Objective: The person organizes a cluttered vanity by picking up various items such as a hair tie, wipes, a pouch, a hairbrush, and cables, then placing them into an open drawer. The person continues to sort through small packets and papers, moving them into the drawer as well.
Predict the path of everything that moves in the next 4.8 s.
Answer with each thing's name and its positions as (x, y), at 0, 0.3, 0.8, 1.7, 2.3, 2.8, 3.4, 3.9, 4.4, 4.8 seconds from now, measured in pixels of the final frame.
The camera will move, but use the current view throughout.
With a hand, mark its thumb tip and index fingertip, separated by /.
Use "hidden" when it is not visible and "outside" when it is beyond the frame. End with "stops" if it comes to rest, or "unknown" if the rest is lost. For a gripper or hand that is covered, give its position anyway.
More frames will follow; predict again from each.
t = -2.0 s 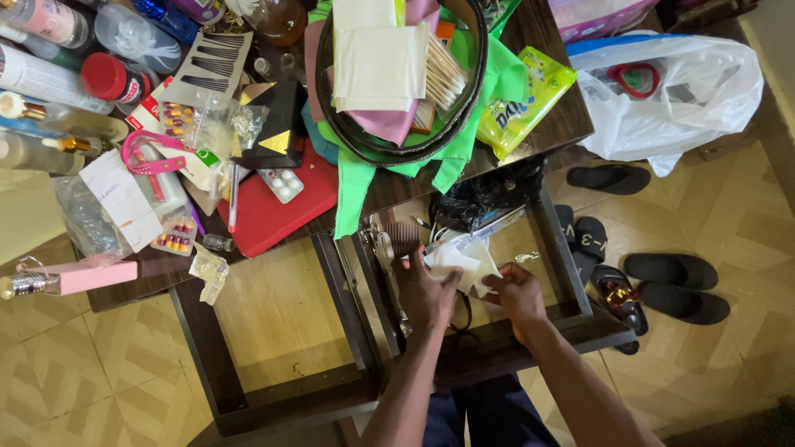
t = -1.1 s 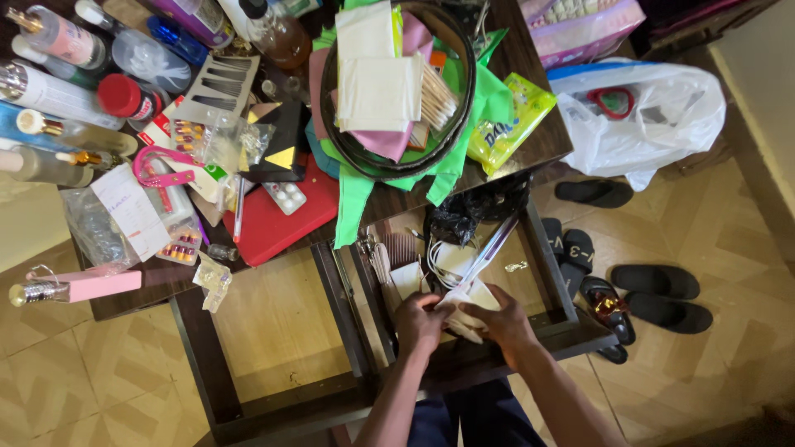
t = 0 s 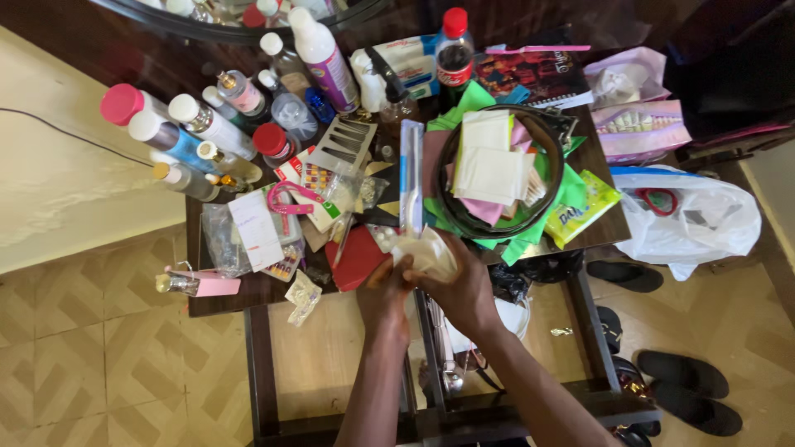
stack of white wipe packets: (422, 255) (422, 246) (410, 234) (392, 194) stops
bundled pinkish strap with white label: (452, 335) (452, 335) (452, 335) (452, 335) (462, 315) (457, 319) (456, 313) (471, 311) (483, 324) (490, 299)
brown afro comb: (456, 291) (456, 291) (456, 291) (456, 291) (456, 291) (474, 304) (474, 299) (484, 306) (506, 313) (538, 310)
left hand: (405, 260)/(402, 254) (401, 252)/(398, 245) (390, 254)/(381, 235) (424, 309)/(418, 301) (469, 324)/(438, 300) (471, 326)/(455, 328) (471, 317)/(455, 326) (482, 318)/(466, 312) (514, 325)/(477, 303) (526, 310)/(471, 274)
right hand: (410, 277)/(432, 232) (421, 271)/(434, 225) (405, 252)/(427, 233) (497, 305)/(494, 296) (543, 343)/(534, 333) (540, 348)/(534, 339) (538, 352)/(533, 344) (542, 351)/(536, 343) (563, 338)/(552, 324) (569, 326)/(561, 296)

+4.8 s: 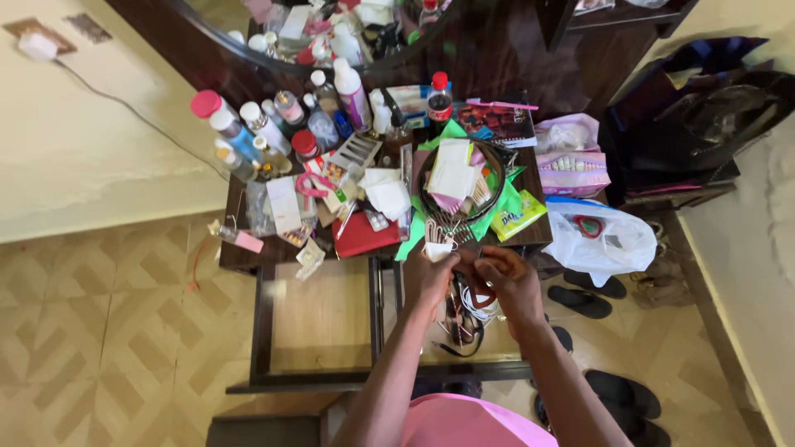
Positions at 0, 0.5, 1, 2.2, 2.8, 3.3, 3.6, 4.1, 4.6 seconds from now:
bundled pinkish strap with white label: (437, 250) (440, 222) (455, 207) (475, 95) (494, 102) stops
brown afro comb: (467, 258) (499, 246) (528, 211) (519, 196) stops
sunglasses: (458, 328) (458, 328) (458, 328) (458, 328) (458, 328) (458, 328) (457, 304) (456, 309) (467, 274)
left hand: (459, 257)/(428, 236) (450, 230)/(453, 221) (465, 212)/(464, 203) (496, 117)/(499, 105) (518, 130)/(517, 111) (463, 288)/(463, 281) (449, 311)/(447, 305) (457, 308)/(455, 314) (466, 287)/(463, 285)
right hand: (482, 265)/(484, 251) (503, 254)/(513, 244) (540, 221)/(539, 218) (563, 172)/(566, 157) (557, 182)/(558, 168) (510, 282)/(512, 269) (490, 310)/(492, 299) (497, 318)/(496, 305) (486, 279)/(481, 274)

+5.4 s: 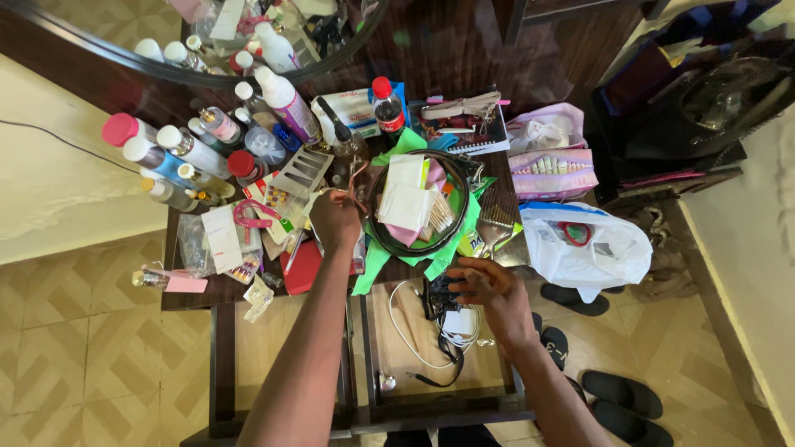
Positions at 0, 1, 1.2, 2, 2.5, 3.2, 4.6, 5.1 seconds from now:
black plastic bag: (440, 296) (440, 296) (456, 271) (464, 296) (438, 239) (417, 160) (430, 200) (545, 244)
left hand: (349, 197)/(351, 199) (440, 328)/(430, 309) (455, 300)/(439, 259) (452, 313)/(452, 296) (432, 280)/(430, 249) (414, 182)/(396, 162) (403, 226)/(398, 205) (502, 250)/(501, 236)
right hand: (470, 270)/(459, 260) (486, 338)/(479, 330) (493, 355)/(489, 344) (497, 358)/(491, 345) (488, 324)/(481, 313) (480, 324)/(474, 314) (431, 247)/(438, 214) (530, 270)/(545, 261)

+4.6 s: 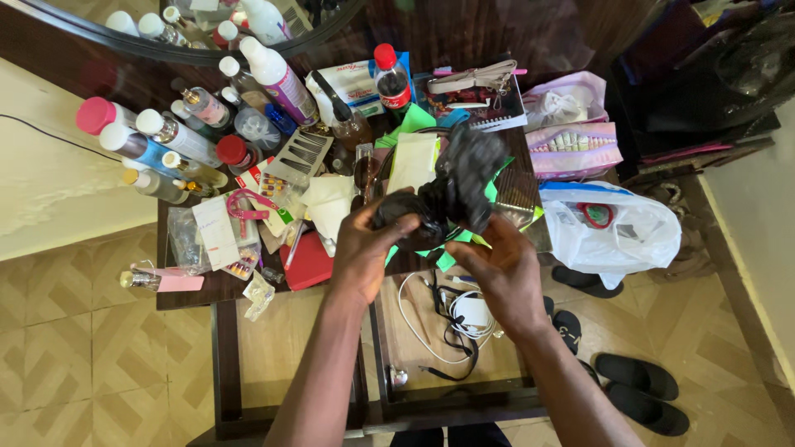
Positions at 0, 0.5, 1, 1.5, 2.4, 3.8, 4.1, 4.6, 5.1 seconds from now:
black plastic bag: (447, 192) (576, 237) (625, 217) (599, 220) stops
white charger with coiled cable: (470, 313) (470, 313) (470, 313) (470, 313) (474, 312) (425, 266) (421, 181) (404, 175) (410, 166)
black strap: (457, 341) (457, 341) (457, 341) (457, 341) (467, 350) (414, 333) (413, 297) (391, 270) (413, 258)
left hand: (414, 223)/(407, 197) (530, 248)/(527, 230) (544, 289)/(542, 274) (450, 314)/(447, 307) (456, 301)/(459, 296) (415, 286)/(410, 270) (409, 197)/(383, 179) (379, 189)/(365, 175) (414, 284)/(400, 271)
right hand: (450, 248)/(456, 208) (557, 265)/(573, 254) (608, 233)/(612, 229) (567, 296)/(566, 285) (503, 346)/(501, 333) (451, 298)/(458, 258) (457, 225)/(463, 184) (444, 227)/(451, 196) (475, 286)/(477, 268)

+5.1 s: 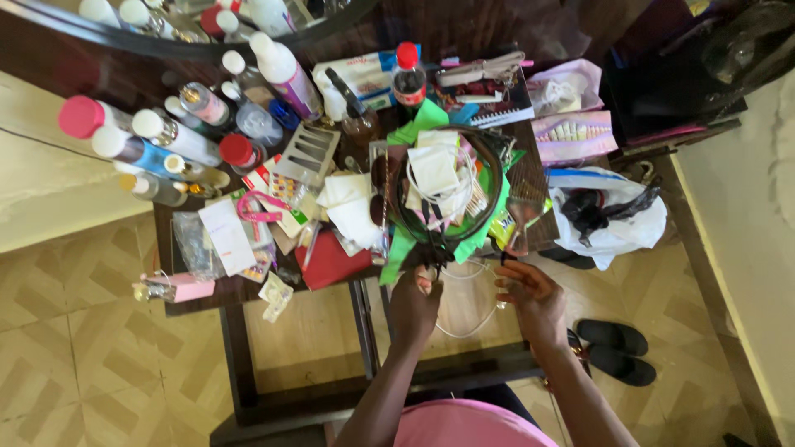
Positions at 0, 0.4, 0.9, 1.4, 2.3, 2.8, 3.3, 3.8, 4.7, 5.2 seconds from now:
black strap: (432, 252) (437, 254) (437, 275) (432, 172) (407, 186) stops
looped white cable: (465, 300) (465, 300) (465, 300) (465, 300) (465, 300) (465, 300) (465, 300) (465, 300) (465, 300) (480, 314)
left hand: (439, 280)/(424, 268) (459, 269)/(456, 267) (445, 305)/(435, 299) (427, 156)/(442, 134) (481, 367)/(465, 368) (469, 338)/(458, 327) (434, 269)/(425, 253) (441, 293)/(440, 267) (471, 250)/(470, 239) (470, 280)/(472, 264)
right hand: (508, 281)/(506, 263) (507, 298)/(501, 279) (526, 322)/(513, 302) (546, 290)/(534, 267) (539, 325)/(531, 306) (527, 309)/(520, 293) (494, 272)/(488, 235) (488, 266)/(480, 242) (507, 304)/(500, 283) (494, 284)/(495, 265)

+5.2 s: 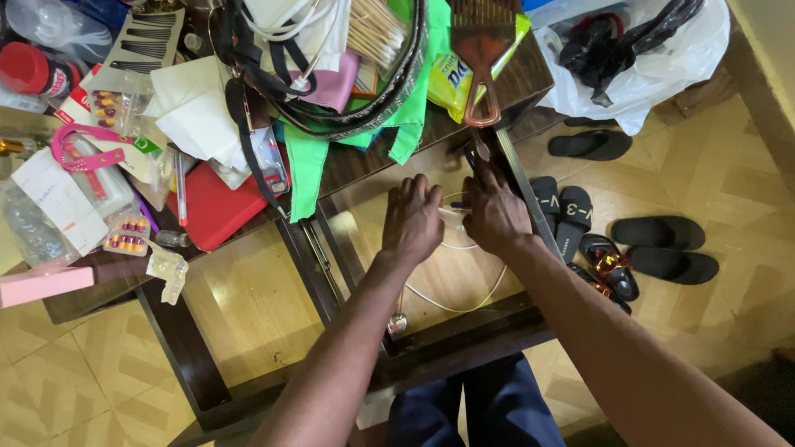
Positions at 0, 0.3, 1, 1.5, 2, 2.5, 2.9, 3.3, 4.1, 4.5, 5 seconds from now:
looped white cable: (452, 261) (443, 255) (433, 267) (433, 269) (425, 252) (376, 257) (359, 262) (384, 254) (306, 167) outside outside
peach tail comb: hidden hidden (404, 251) (407, 244) (392, 241) (342, 265) (327, 273) (353, 271) (292, 197) (219, 18) (256, 21)
blue disposable razor: (460, 205) (449, 222) (429, 258) (426, 262) (442, 260) (359, 231) (338, 235) (356, 235) (345, 246) stops
blue disposable razor: (471, 156) (460, 163) (439, 202) (450, 215) (486, 236) (407, 288) (388, 307) (443, 244) (594, 120) outside outside
small shiny silver knob: (396, 324) (396, 324) (396, 324) (396, 324) (396, 324) (396, 324) (396, 322) (437, 266) (517, 150) outside outside
left hand: (436, 216)/(436, 194) (440, 215)/(441, 205) (389, 259)/(395, 245) (421, 265)/(394, 256) (398, 243)/(393, 243) (342, 244)/(346, 243) (326, 250)/(331, 248) (357, 247)/(362, 244) (279, 152)/(298, 148) outside outside/(225, 12)
right hand: (470, 217)/(467, 189) (471, 213)/(462, 199) (465, 222)/(473, 197) (468, 222)/(472, 205) (486, 248)/(489, 251) (418, 307)/(418, 292) (400, 328)/(407, 305) (445, 268)/(449, 264) (521, 155)/(530, 156) (528, 4)/(541, 18) outside

